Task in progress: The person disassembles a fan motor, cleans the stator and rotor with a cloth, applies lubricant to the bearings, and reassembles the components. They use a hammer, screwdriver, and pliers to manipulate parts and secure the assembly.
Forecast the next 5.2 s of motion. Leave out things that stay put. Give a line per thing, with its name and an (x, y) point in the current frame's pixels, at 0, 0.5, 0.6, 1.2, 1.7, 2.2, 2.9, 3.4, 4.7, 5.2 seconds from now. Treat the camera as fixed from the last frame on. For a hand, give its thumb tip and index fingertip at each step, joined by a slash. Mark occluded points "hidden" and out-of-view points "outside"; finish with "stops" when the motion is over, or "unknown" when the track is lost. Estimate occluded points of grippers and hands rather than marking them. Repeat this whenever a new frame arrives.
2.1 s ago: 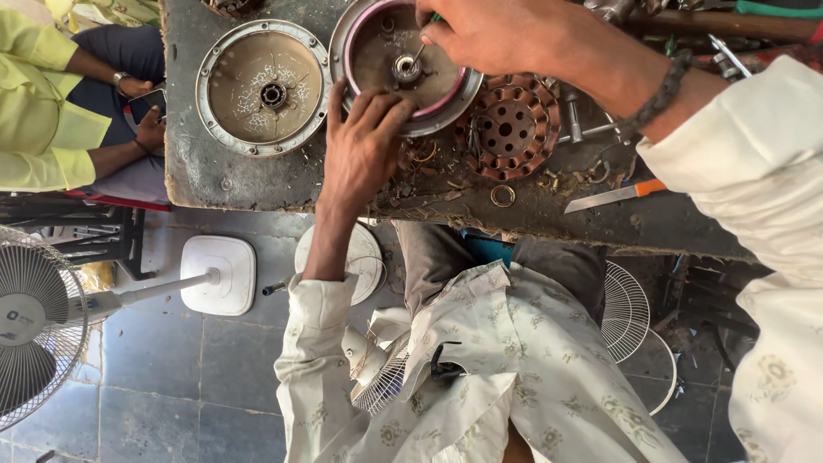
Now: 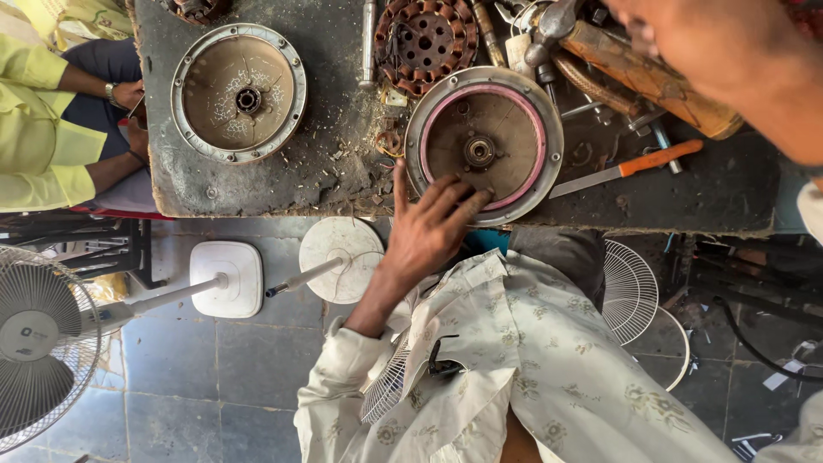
motor housing with pink ring: (484, 147) (490, 150) (488, 151) (487, 152) (481, 154) (480, 141) (479, 136) (485, 126) (503, 151) (498, 148)
green-handled screwdriver: hidden (632, 118) (634, 119) (534, 143) hidden hidden hidden hidden hidden (599, 51)
left hand: (468, 214)/(486, 187) (456, 124)/(469, 101) (458, 122)/(470, 96) (370, 89)/(374, 62) (510, 226)/(452, 120) (510, 212)/(453, 115) (506, 207)/(452, 109) (510, 212)/(451, 114) (522, 217)/(471, 125) (520, 214)/(462, 126)
right hand: outside/(611, 18) (619, 129)/(607, 120) (618, 135)/(607, 121) (531, 159)/(529, 139) (523, 145)/(515, 140) (507, 142)/(499, 135) (536, 140)/(540, 133) (527, 161)/(535, 158) (611, 54)/(615, 51) unknown

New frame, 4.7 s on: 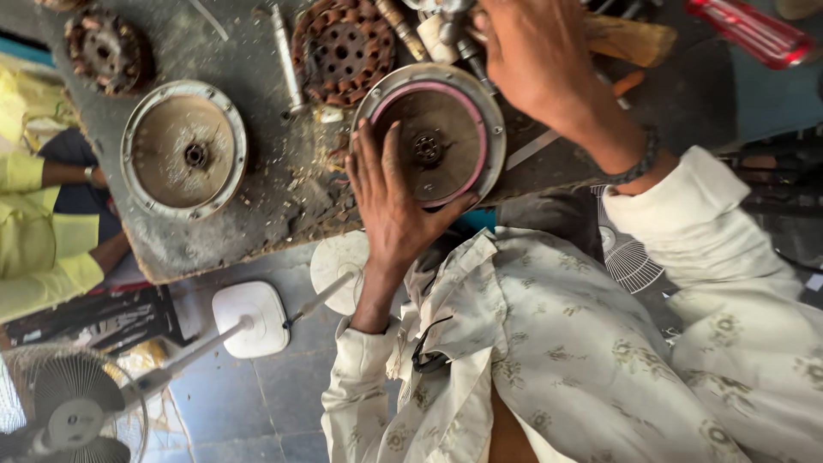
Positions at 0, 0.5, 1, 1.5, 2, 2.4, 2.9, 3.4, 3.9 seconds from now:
oil bottle with red cap: hidden hidden hidden (471, 89) (470, 94) (478, 86) (464, 72) (452, 89) (478, 92)
left hand: (470, 197)/(386, 127) (467, 195)/(377, 130) (467, 196)/(366, 131) stops

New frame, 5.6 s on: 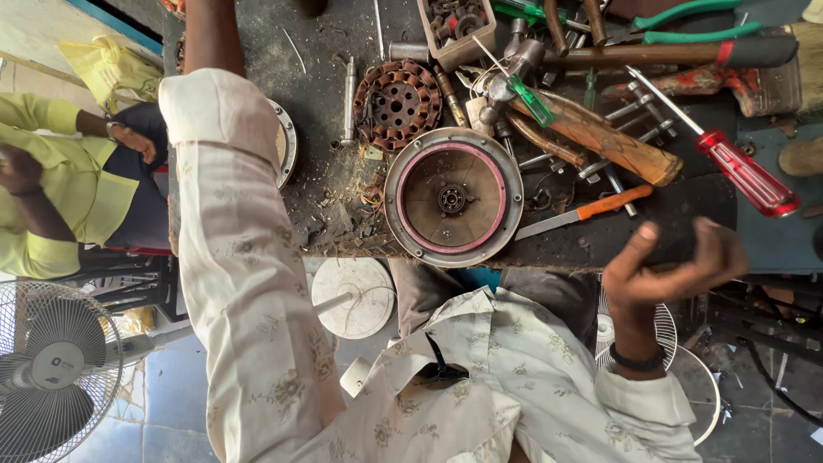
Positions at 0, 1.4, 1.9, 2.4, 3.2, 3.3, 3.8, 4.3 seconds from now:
crumpled newspaper wrapper: hidden hidden (326, 24) (338, 101) (359, 172) (346, 174) (364, 186) (379, 175)
bright copper-wound stator: hidden hidden hidden hidden (367, 181) (361, 174) (386, 180) (397, 191)
right hand: (663, 230)/(716, 225) (647, 233)/(681, 228) (537, 161)/(588, 77) (352, 183)/(343, 136) (326, 293)/(294, 275) (359, 243)/(329, 220) (388, 198)/(412, 133) (398, 273)/(379, 148)

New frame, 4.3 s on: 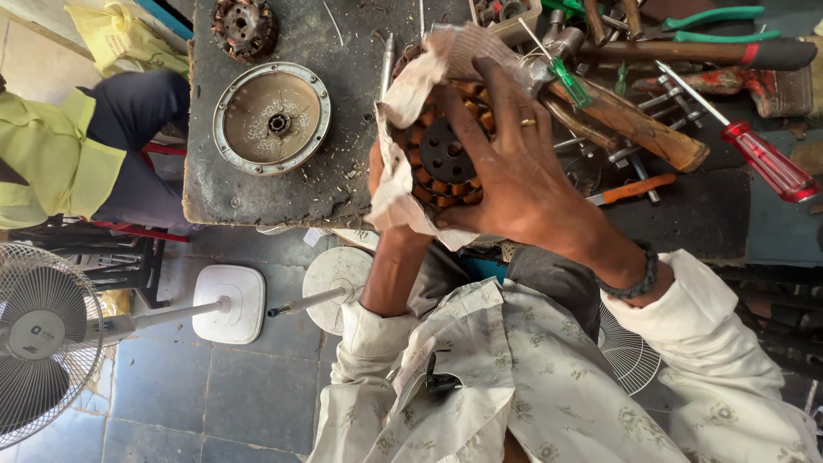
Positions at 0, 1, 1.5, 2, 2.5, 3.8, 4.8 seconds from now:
crumpled newspaper wrapper: (424, 135) (331, 109) (309, 115) (349, 118) (399, 127) (407, 175) (429, 65)
bright copper-wound stator: (446, 147) (599, 107) (634, 116) (647, 124) (505, 126) (432, 161) hidden
left hand: (397, 144)/(407, 110) (257, 142)/(271, 96) (254, 158)/(267, 114) (268, 155)/(296, 106) (325, 154)/(362, 116) (358, 142)/(399, 107) (355, 116)/(385, 80)
right hand: (439, 230)/(447, 91) (721, 99)/(566, 69) (759, 115)/(590, 75) (763, 151)/(600, 79) (554, 152)/(489, 94) (413, 210)/(414, 136) (495, 100)/(503, 49)

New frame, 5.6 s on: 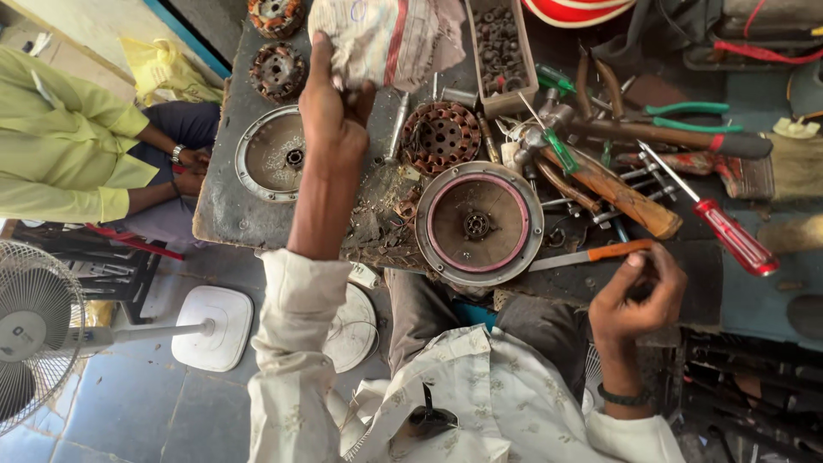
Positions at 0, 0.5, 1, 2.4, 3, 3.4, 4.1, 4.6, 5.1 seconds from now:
crumpled newspaper wrapper: (383, 39) (358, 13) hidden hidden hidden hidden hidden hidden hidden
large dark brown stator: (441, 138) (441, 138) (441, 138) (375, 84) (336, 75) (336, 90) stops
thick hollow steel cylinder: (376, 38) (376, 38) (376, 38) (376, 38) (376, 38) (376, 38) (378, 61) (408, 107) (410, 118)
left hand: (318, 43)/(342, 46) (299, 8)/(325, 23) outside (378, 143)/(359, 45) (346, 97)/(298, 35) (379, 20)/(351, 24) (391, 58)/(363, 45) (434, 130)/(401, 99) (419, 201)/(411, 183)
right hand: (634, 254)/(654, 243) (624, 245)/(642, 236) (626, 242)/(642, 237) (623, 235)/(643, 234) (624, 233)/(643, 230) (625, 236)/(645, 233) (617, 238)/(639, 234) (562, 250)/(587, 234) (502, 287)/(495, 255)

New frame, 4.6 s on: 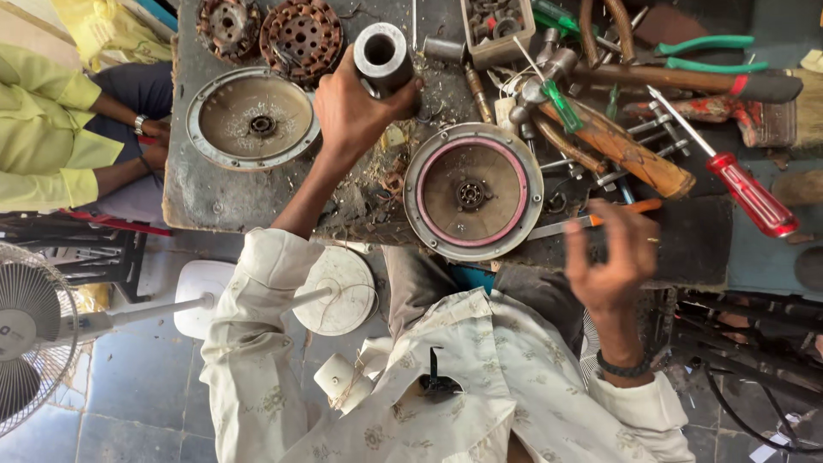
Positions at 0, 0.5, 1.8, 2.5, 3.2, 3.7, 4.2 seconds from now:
motor housing with pink ring: (473, 192) (471, 189) (322, 153) (243, 126) (237, 146) stops
thick hollow steel cylinder: (385, 64) (386, 82) (386, 82) (386, 82) (386, 82) (386, 82) (375, 66)
brass-tinted motor shaft: (478, 94) (478, 94) (478, 94) (478, 94) (478, 94) (499, 152) (522, 217)
left hand: (416, 88)/(377, 52) (404, 174)/(394, 154) (234, 184)/(252, 165) (174, 150)/(195, 144) (238, 141)/(219, 121) (417, 123)/(348, 26) (409, 75)/(358, 41)
right hand: (562, 222)/(590, 204) (497, 262)/(490, 229) (413, 254)/(409, 225) (576, 164)/(588, 133) (498, 154)/(474, 114) (500, 162)/(494, 128) (539, 246)/(533, 232)

